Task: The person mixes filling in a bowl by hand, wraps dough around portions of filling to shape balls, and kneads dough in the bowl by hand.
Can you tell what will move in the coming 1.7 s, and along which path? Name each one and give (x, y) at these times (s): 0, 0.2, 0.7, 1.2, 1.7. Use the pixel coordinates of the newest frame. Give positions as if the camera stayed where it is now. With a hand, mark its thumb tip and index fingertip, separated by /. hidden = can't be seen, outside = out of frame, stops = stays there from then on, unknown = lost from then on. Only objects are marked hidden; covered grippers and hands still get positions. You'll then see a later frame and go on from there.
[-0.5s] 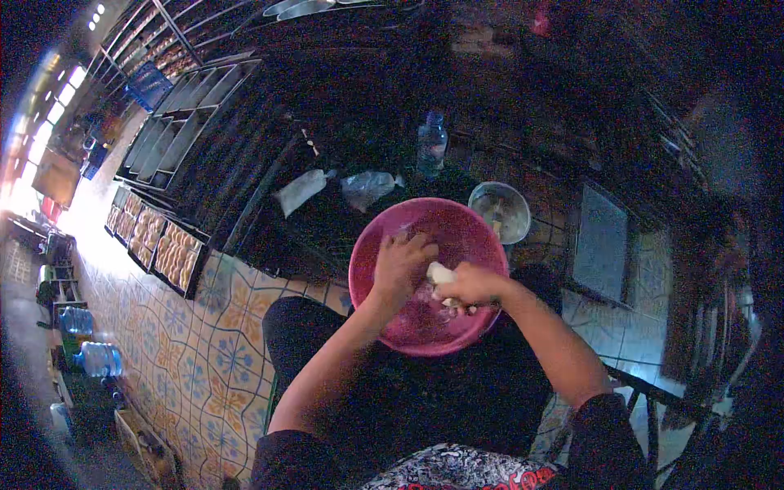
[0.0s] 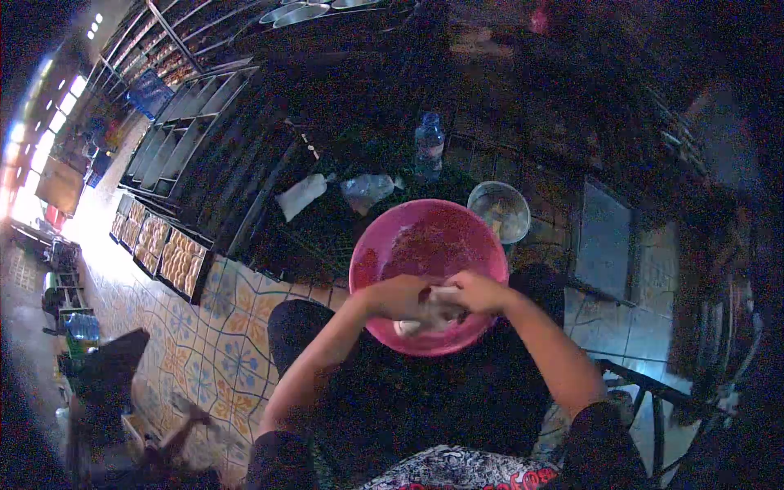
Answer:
pale dough lump: (439, 301) (444, 295) (465, 302) (455, 274) (398, 274)
left hand: (435, 333)/(449, 287) (438, 305)/(432, 289) (447, 287)/(448, 278) (443, 327)/(442, 286) (373, 242)/(399, 243)
right hand: (436, 295)/(446, 299) (439, 296)/(448, 294) (458, 307)/(470, 306) (468, 268)/(454, 270) (414, 285)/(416, 265)

